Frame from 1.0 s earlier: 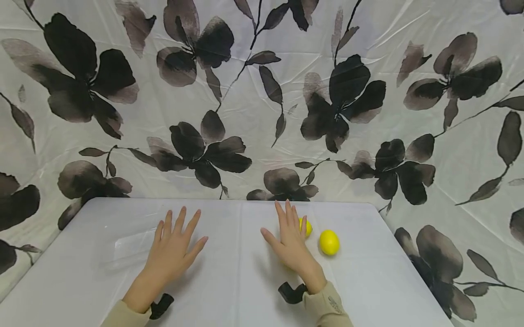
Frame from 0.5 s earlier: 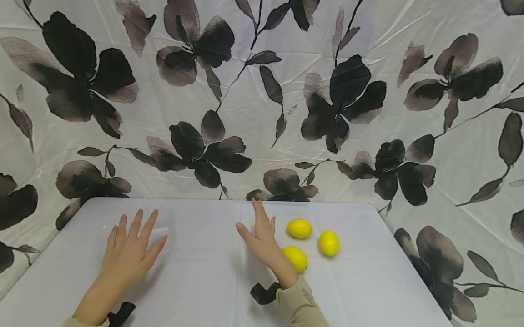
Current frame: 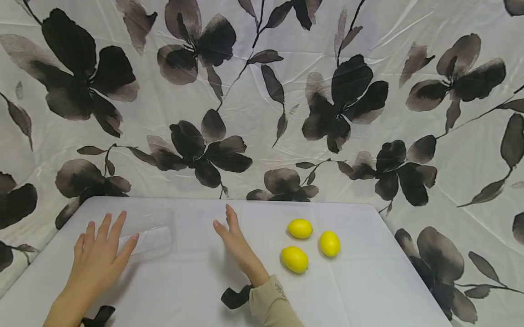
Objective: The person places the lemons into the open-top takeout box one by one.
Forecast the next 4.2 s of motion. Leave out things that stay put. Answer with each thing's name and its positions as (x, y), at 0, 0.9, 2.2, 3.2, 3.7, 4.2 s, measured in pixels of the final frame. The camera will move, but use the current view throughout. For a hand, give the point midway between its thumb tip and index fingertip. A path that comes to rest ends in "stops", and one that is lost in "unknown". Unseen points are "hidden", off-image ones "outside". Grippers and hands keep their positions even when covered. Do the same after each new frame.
clear plastic takeout box: (139, 238) (139, 238) (137, 238) (158, 243) (184, 246) (210, 247)
left hand: (124, 222) (73, 229) (92, 236) (121, 230) (154, 225) (188, 216)
right hand: (214, 211) (181, 229) (169, 240) (183, 255) (205, 263) (223, 272)

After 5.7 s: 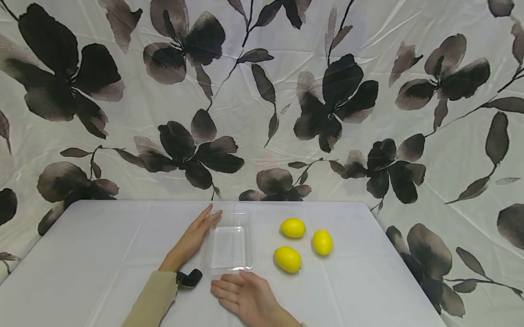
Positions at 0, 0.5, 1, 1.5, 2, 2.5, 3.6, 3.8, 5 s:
yellow lemon: (287, 259) (287, 259) (287, 259) (287, 259) (286, 260) (286, 261) (282, 262) (281, 261) (277, 251)
left hand: (205, 209) (204, 205) (200, 203) (205, 235) (209, 247) (210, 247) unknown
right hand: (223, 271) (224, 269) (265, 234) (279, 234) (272, 247) (270, 248) (268, 255) (267, 255) (262, 246)

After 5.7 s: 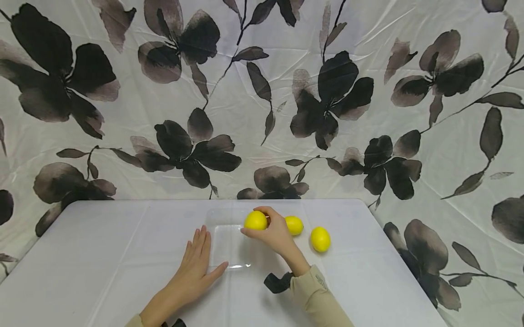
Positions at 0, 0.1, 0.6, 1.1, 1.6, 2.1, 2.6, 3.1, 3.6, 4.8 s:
yellow lemon: (255, 223) (250, 219) (237, 217) (228, 225) (225, 229) (223, 230) (223, 227) (223, 227) (227, 231) (230, 233)
right hand: (242, 218) (236, 215) (223, 215) (216, 226) (214, 229) (217, 229) (219, 225) (221, 226) (226, 225) (273, 208)

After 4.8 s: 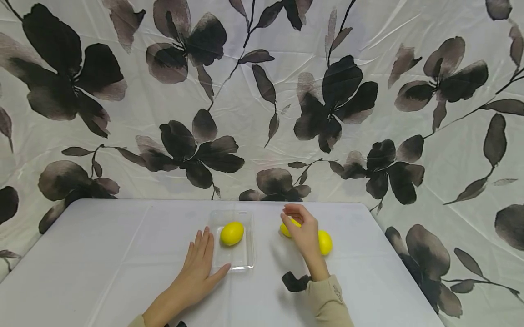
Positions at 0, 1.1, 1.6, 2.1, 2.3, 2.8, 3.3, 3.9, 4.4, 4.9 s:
yellow lemon: (324, 243) (322, 243) (321, 241) (320, 243) (320, 241) (323, 236) (316, 230) (286, 217) (255, 219) (243, 234)
right hand: (276, 209) (315, 235) (313, 238) (309, 239) (310, 239) (312, 232) (306, 225) (277, 213) (245, 217) (231, 232)

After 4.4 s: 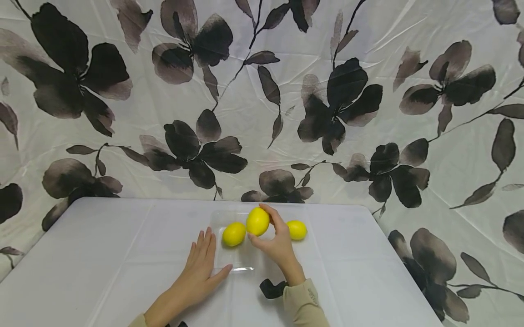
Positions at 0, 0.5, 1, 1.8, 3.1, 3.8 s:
yellow lemon: (258, 221) (245, 235) (242, 242) (240, 246) (239, 251) (239, 251)
right hand: (248, 218) (234, 233) (230, 240) (229, 243) (271, 218) (280, 224)

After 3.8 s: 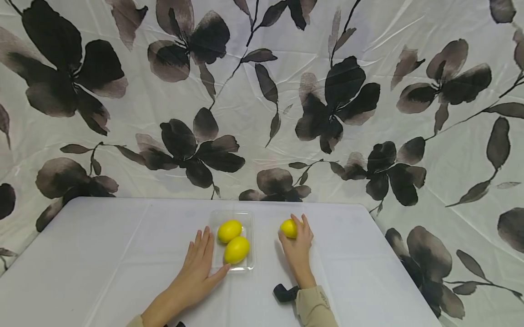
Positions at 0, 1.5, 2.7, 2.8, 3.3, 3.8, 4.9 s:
yellow lemon: (290, 229) (288, 233) (274, 225) (268, 224) (238, 232) (228, 240) (230, 250)
right hand: (278, 223) (276, 228) (264, 220) (257, 219) (228, 229) (215, 239) (217, 249)

